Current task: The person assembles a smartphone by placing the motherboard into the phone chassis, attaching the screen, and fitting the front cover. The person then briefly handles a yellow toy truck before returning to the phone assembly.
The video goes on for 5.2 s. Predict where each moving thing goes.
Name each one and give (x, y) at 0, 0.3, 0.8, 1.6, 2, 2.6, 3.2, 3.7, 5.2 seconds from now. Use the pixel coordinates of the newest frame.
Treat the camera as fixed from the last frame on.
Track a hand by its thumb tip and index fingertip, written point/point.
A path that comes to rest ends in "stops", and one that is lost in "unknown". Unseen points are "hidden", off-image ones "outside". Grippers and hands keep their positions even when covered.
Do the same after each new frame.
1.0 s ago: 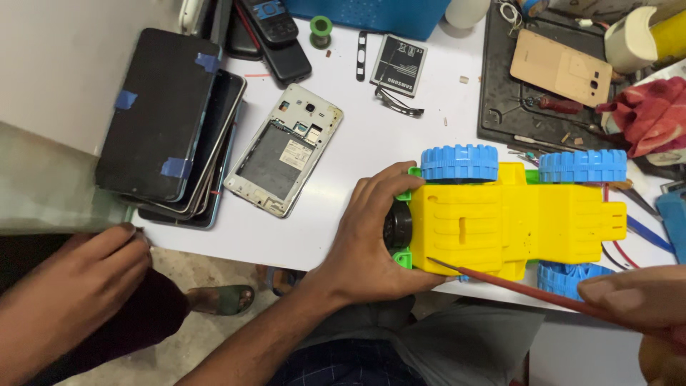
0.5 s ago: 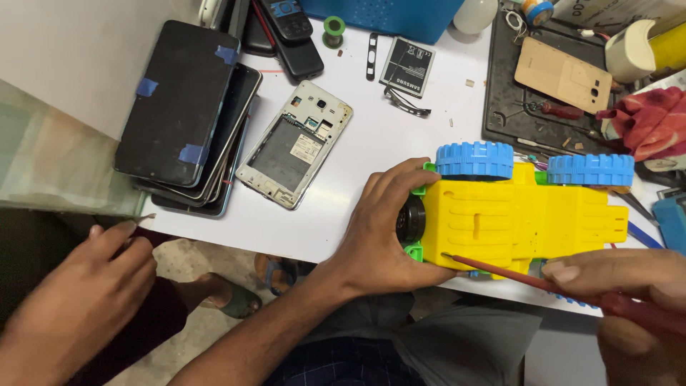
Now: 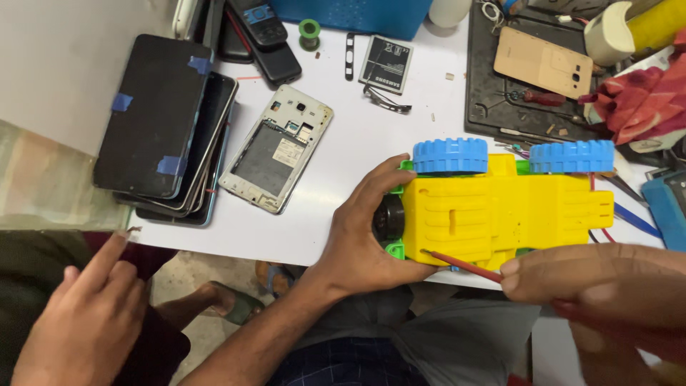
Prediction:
red screwdriver: (525, 288) (531, 295) (537, 282) (537, 272) (539, 255) (538, 251) (533, 257) (535, 259) (578, 227)
right hand: (588, 312)/(585, 284) (554, 295)/(523, 278) (602, 320)/(576, 293) (578, 299)/(581, 277) (580, 283)/(596, 269) (562, 278)/(559, 232) (586, 296)/(601, 279) (589, 300)/(620, 281) (557, 250)/(587, 230)

